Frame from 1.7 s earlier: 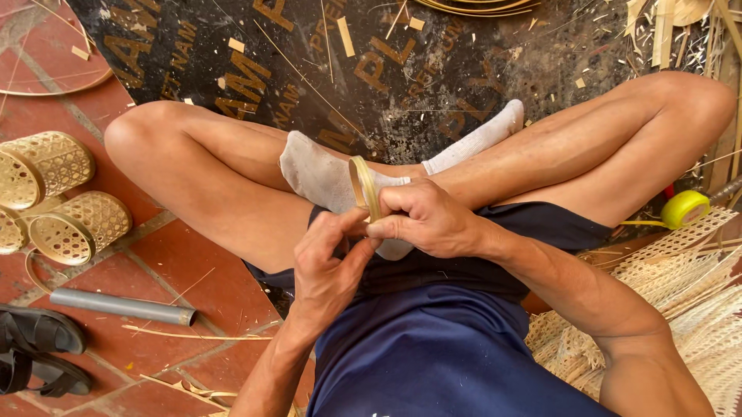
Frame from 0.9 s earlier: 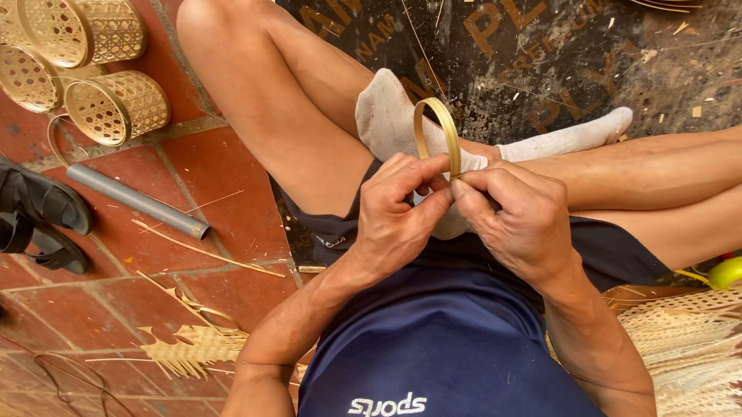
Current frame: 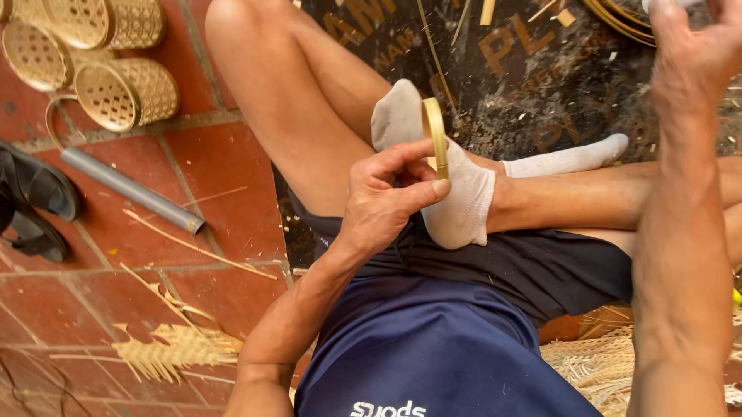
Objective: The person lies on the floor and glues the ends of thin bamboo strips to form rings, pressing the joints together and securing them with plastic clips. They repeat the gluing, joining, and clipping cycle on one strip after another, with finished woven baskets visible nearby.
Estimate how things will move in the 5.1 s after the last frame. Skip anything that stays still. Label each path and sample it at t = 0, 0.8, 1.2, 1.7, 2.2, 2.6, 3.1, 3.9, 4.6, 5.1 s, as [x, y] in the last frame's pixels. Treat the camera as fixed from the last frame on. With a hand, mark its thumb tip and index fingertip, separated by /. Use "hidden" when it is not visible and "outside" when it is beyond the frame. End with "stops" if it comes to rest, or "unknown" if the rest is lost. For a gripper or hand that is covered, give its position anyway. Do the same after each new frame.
bamboo strip ring: [436, 139] [457, 144] [464, 151] [472, 154] [433, 149] [413, 171] [407, 171] [427, 148] [439, 141] [439, 137]
white glue bottle with red cap: [672, 3] [582, 188] [601, 203] [612, 214] [691, 43] outside outside outside outside hidden
orange plastic clip: hidden hidden hidden hidden hidden hidden hidden [533, 82] [467, 171] [458, 168]
left hand: [443, 186]/[440, 146] [470, 203]/[474, 170] [472, 213]/[478, 174] [478, 216]/[485, 176] [438, 194]/[441, 159] [412, 208]/[413, 182] [404, 211]/[403, 185] [427, 191]/[427, 169] [440, 187]/[446, 158] [440, 183]/[447, 151]
right hand: outside [584, 198]/[581, 167] [582, 209]/[573, 167] [610, 214]/[589, 216] [671, 77]/[688, 49] outside outside [552, 99]/[566, 72] [491, 181]/[486, 164] [476, 172]/[473, 157]

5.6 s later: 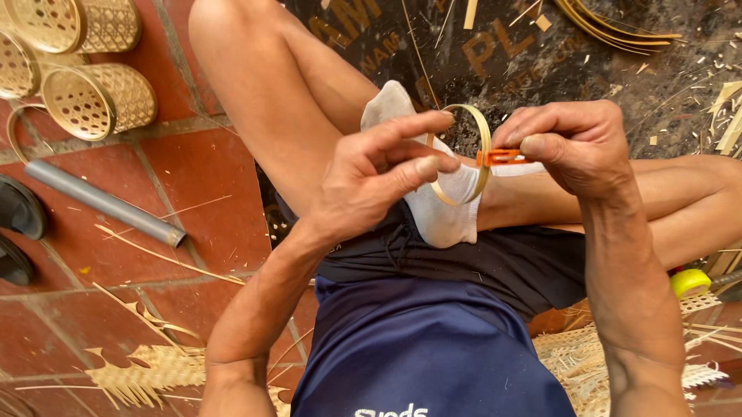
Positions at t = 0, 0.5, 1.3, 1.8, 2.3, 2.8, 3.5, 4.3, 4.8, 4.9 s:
bamboo strip ring: [459, 154] [472, 221] [434, 206] [447, 215] [451, 214] [464, 218] [465, 240] [479, 192] [491, 203] [493, 203]
orange plastic clip: [501, 158] [471, 155] [425, 152] [450, 157] [451, 154] [459, 151] [500, 185] [459, 134] [471, 147] [468, 148]
left hand: [440, 172]/[447, 112] [476, 193]/[488, 176] [431, 173]/[432, 160] [440, 190]/[454, 170] [455, 184]/[452, 169] [455, 183]/[457, 168] [472, 207]/[479, 194] [465, 156]/[466, 139] [474, 172]/[481, 153] [477, 169]/[480, 152]
right hand: [529, 146]/[517, 147] [467, 134]/[455, 150] [444, 176]/[455, 178] [493, 202]/[470, 204] [497, 218]/[464, 232] [535, 200]/[499, 184] [479, 281]/[463, 251] [531, 204]/[495, 193] [544, 216]/[517, 195] [543, 213]/[515, 192]

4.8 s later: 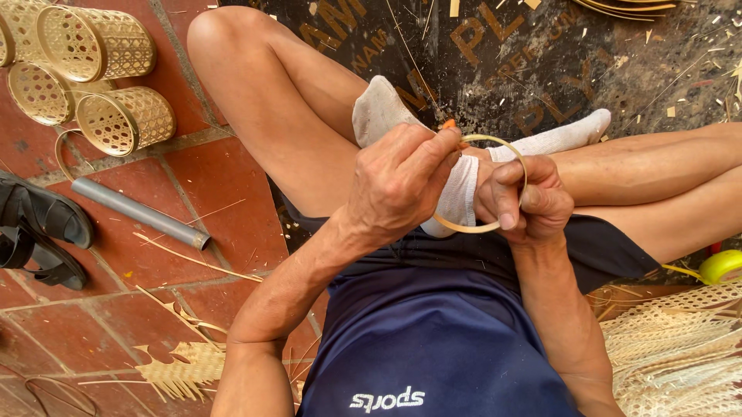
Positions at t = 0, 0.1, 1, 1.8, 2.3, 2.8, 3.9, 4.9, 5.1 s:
bamboo strip ring: [478, 183] [480, 183] [448, 118] hidden hidden hidden hidden hidden hidden
bamboo strip for a ring: hidden hidden hidden hidden hidden outside [440, 178] [441, 189] [442, 190]
orange plastic clip: [449, 126] [446, 128] [416, 75] hidden hidden hidden hidden hidden hidden
left hand: [456, 152]/[457, 131] [458, 149]/[456, 130] [404, 125]/[412, 103] [284, 29]/outside unknown
right hand: [537, 193]/[506, 173] [537, 190]/[505, 170] [498, 100]/[491, 66] unknown

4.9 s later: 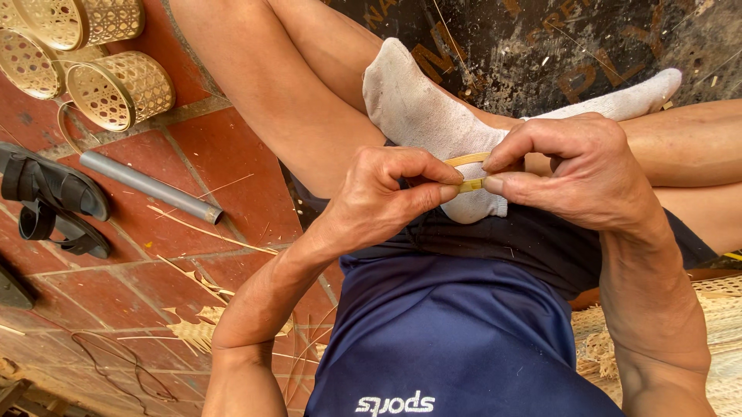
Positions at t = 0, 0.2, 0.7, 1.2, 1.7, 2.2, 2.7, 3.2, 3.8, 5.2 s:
bamboo strip for a ring: [470, 171] [471, 172] [486, 167] [498, 169] [494, 181] [468, 153] [464, 140] [442, 144] [448, 82] [519, 85]
white glue bottle with red cap: hidden hidden hidden hidden hidden hidden hidden hidden outside [670, 148]
left hand: [450, 189]/[457, 181] [452, 188]/[459, 180] [456, 185]/[456, 177] [482, 231]/[488, 206] [495, 255]/[493, 240] [465, 205]/[465, 170] [460, 193]/[462, 151] [438, 191]/[444, 161] [461, 142]/[455, 98] [523, 155]/[531, 95]
right hand: [494, 181]/[495, 163] [492, 183]/[493, 169] [513, 160]/[517, 145] [512, 214]/[508, 205] [526, 220]/[517, 221] [469, 200]/[466, 197] [464, 183]/[463, 179] [452, 188]/[475, 192] outside [647, 159]/[670, 112]

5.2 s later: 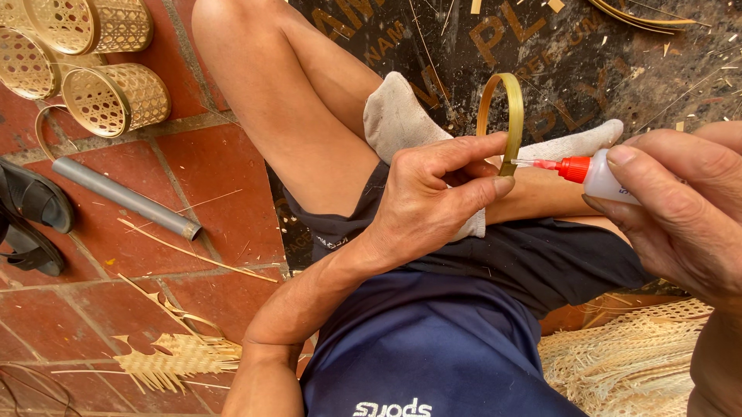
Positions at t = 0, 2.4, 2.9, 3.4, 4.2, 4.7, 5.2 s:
bamboo strip for a ring: [500, 125] [471, 94] [411, 150] [434, 138] [440, 134] [447, 219] [445, 199]
white glue bottle with red cap: [614, 177] outside outside hidden hidden hidden hidden
teal plastic clip: hidden outside outside [501, 170] [457, 165] [488, 170] [440, 142]
left hand: [502, 182]/[509, 134] [461, 132]/[461, 101] [408, 191]/[405, 156] [435, 185]/[439, 152] [438, 176]/[441, 142] [459, 199]/[482, 160] [443, 170]/[446, 154]

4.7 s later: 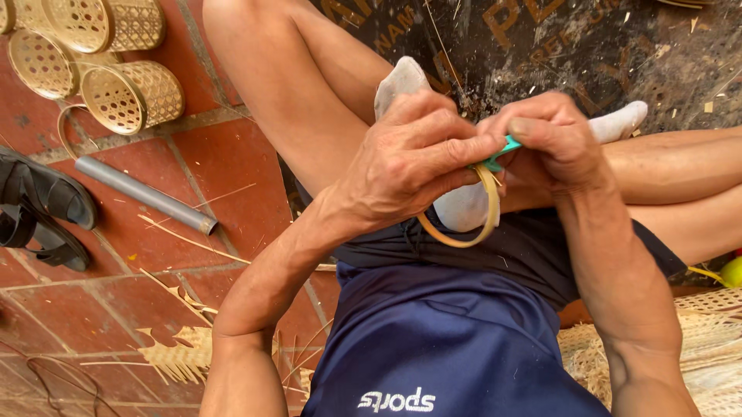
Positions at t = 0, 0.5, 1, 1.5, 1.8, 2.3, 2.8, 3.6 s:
bamboo strip for a ring: [459, 204] [456, 184] [448, 189] [457, 197] [456, 201] [468, 210] [459, 191] [469, 198]
teal plastic clip: [501, 151] [450, 123] [448, 123] [463, 128] [464, 129] [479, 139] [468, 123] [481, 126]
left hand: [470, 182]/[493, 137] [454, 154]/[456, 136] [455, 150]/[452, 133] [462, 160]/[463, 141] [460, 169]/[461, 146] [472, 176]/[473, 157] [459, 162]/[470, 143] [463, 169]/[483, 137]
right hand: [525, 124]/[501, 148] [476, 152]/[478, 133] [461, 161]/[467, 150] [504, 179]/[482, 197] [508, 194]/[481, 209] [519, 214]/[486, 206] [519, 162]/[511, 131] [495, 181]/[505, 165]

